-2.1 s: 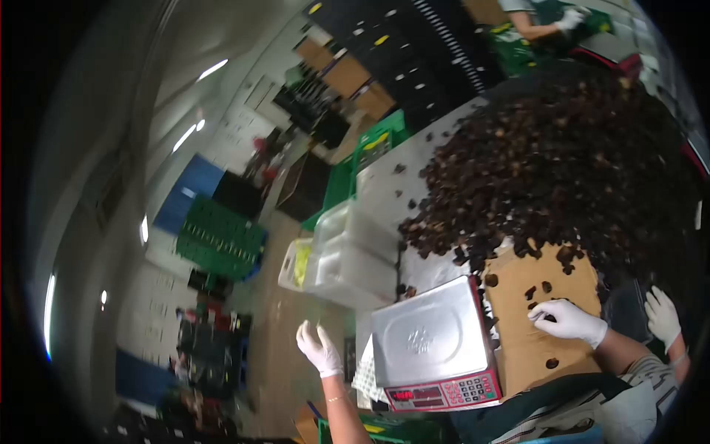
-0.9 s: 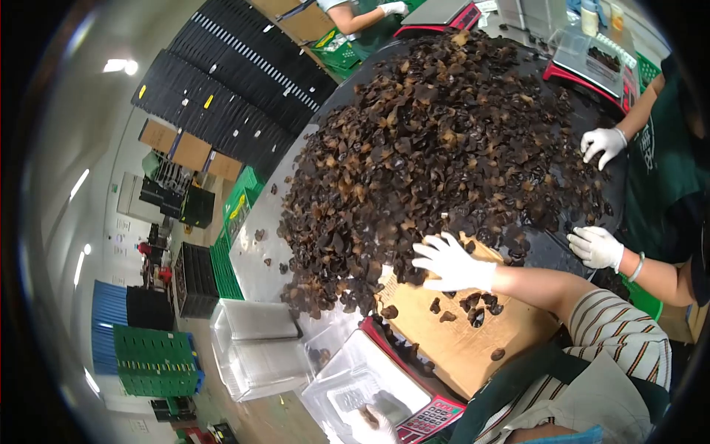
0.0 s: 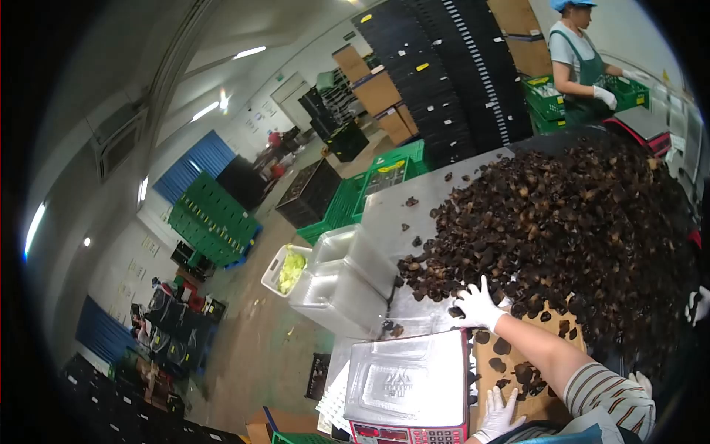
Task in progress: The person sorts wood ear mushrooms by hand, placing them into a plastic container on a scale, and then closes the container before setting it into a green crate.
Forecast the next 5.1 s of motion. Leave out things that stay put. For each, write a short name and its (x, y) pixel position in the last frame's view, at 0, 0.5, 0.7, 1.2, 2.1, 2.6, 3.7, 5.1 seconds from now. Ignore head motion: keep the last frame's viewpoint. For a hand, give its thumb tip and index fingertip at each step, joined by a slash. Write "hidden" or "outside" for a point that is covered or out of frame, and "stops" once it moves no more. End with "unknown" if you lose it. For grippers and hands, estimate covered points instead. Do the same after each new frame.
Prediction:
left hand: (524, 413)/(514, 386) (524, 399)/(501, 370) (524, 392)/(506, 361) (511, 431)/(511, 416) (510, 418)/(508, 413) (499, 406)/(506, 396) (525, 400)/(522, 395) (533, 399)/(531, 395)
right hand: (456, 324)/(457, 301) (523, 367)/(523, 351) (534, 362)/(537, 336) (551, 409)/(550, 406) (570, 371)/(561, 355) (553, 383)/(551, 378) (565, 377)/(564, 369) (572, 361)/(569, 357)

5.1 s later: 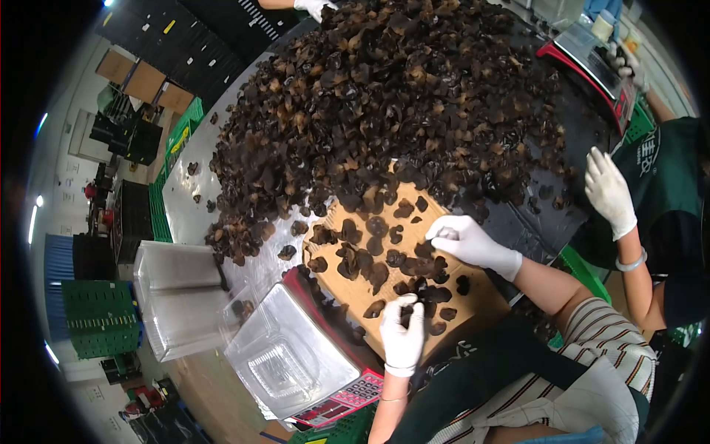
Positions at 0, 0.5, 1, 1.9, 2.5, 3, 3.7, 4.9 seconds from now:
handful of wood ear mushrooms: hidden hidden (388, 306) (386, 310) (419, 299) (435, 318) (414, 347) (277, 389)
left hand: (418, 305)/(413, 301) (384, 293)/(376, 265) (383, 308)/(368, 285) (356, 298)/(375, 287) (425, 305)/(414, 286) (438, 320)/(442, 310) (427, 341)/(421, 335) (245, 398)/(239, 381)
right hand: (437, 242)/(430, 239) (445, 277)/(425, 260) (405, 302)/(387, 269) (446, 223)/(430, 219) (434, 305)/(430, 284) (459, 289)/(458, 279) (417, 259)/(409, 244) (257, 387)/(249, 373)

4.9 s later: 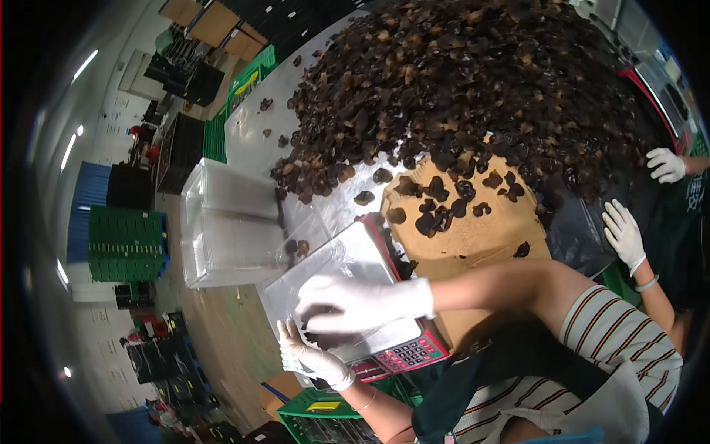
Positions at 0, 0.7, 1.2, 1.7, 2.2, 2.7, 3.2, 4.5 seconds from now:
handful of wood ear mushrooms: (322, 336) (333, 319) (333, 319) (333, 319) (333, 319) (333, 319) (333, 319) hidden
handful of wood ear mushrooms: hidden hidden (495, 294) (495, 294) (496, 295) (470, 294) (471, 307) (329, 313)
left hand: (283, 341)/(279, 322) (448, 298)/(443, 280) (474, 282)/(472, 270) (489, 301)/(485, 289) (501, 307)/(502, 300) (460, 279)/(463, 271) (476, 303)/(470, 285) (322, 341)/(292, 329)
right hand: (315, 328)/(307, 311) (473, 256)/(469, 250) (518, 260)/(514, 255) (494, 269)/(490, 265) (507, 261)/(501, 253) (470, 258)/(464, 231) (427, 225)/(420, 206) (377, 271)/(370, 263)

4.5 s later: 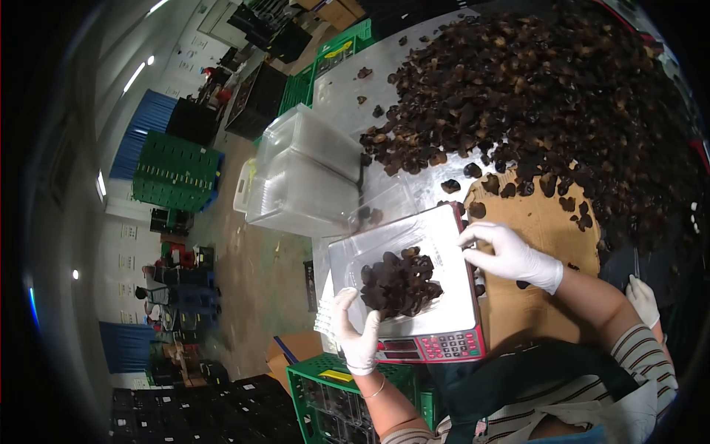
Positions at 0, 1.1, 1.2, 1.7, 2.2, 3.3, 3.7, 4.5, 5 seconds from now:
left hand: (381, 310)/(354, 290) (389, 278)/(381, 267) (387, 275)/(382, 266) (417, 293)/(415, 281) (468, 305)/(459, 298) (531, 290)/(537, 279) (577, 320)/(585, 299) (534, 247)/(522, 215) (529, 303)/(527, 268)
right hand: (460, 255)/(454, 246) (444, 285)/(440, 278) (446, 283)/(442, 276) (460, 298)/(459, 291) (483, 298)/(485, 289) (574, 306)/(576, 303) (630, 272)/(630, 272) (549, 244)/(546, 222) (561, 303)/(554, 271)

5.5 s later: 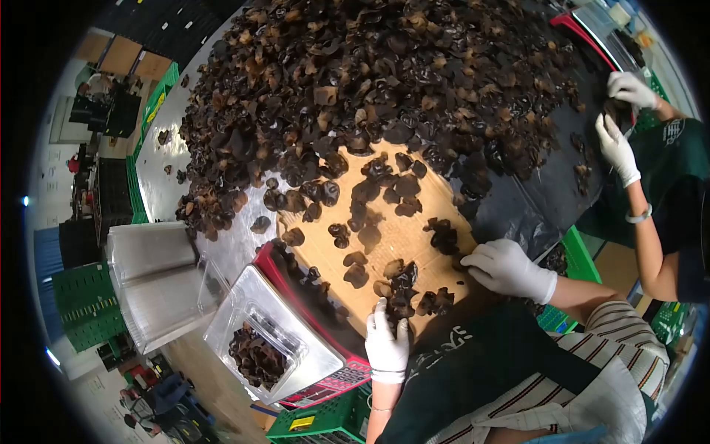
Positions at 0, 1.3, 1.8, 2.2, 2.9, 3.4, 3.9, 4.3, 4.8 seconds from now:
left hand: (404, 323)/(381, 298) (426, 321)/(418, 299) (407, 315)/(392, 295) (409, 289)/(396, 265) (392, 298)/(398, 288) (394, 315)/(399, 300) (376, 308)/(354, 281) (360, 282)/(337, 252) (390, 301)/(399, 282)
right hand: (473, 273)/(465, 262) (484, 299)/(481, 292) (504, 315)/(500, 305) (462, 262)/(452, 240) (421, 282)/(401, 257) (378, 232)/(366, 206) (410, 279)/(391, 269) (481, 272)/(475, 266) (431, 286)/(422, 282)

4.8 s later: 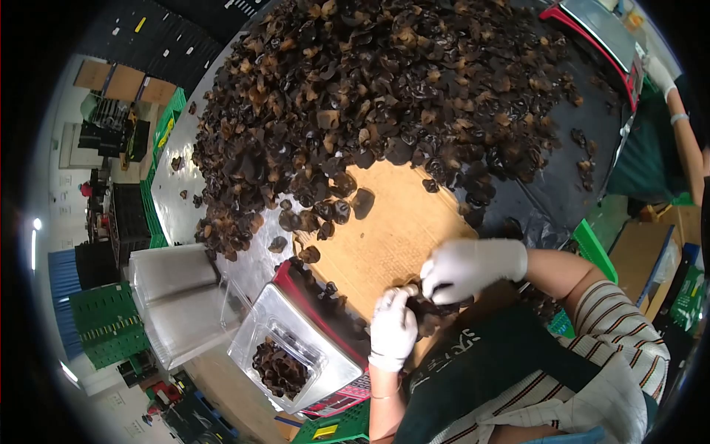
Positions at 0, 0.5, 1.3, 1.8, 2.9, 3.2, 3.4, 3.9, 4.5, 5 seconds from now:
handful of wood ear mushrooms: hidden hidden hidden hidden (404, 316) (404, 316) (404, 316) (404, 316) (404, 307) (324, 395)
left hand: (403, 310)/(411, 292) (391, 309)/(387, 290) (432, 322)/(375, 287) (431, 318)/(362, 285) (412, 321)/(378, 297) (428, 341)/(383, 311) (415, 333)/(378, 304) (425, 332)/(376, 302) (406, 294)/(395, 282) (323, 373)/(322, 363)
right hand: (441, 294)/(432, 290) (387, 228)/(384, 227) (330, 227)/(309, 197) (432, 275)/(429, 270) (436, 291)/(417, 268) (463, 287)/(443, 253) (466, 285)/(449, 258) (433, 262)/(432, 260) (448, 287)/(430, 259) (445, 270)/(431, 248)

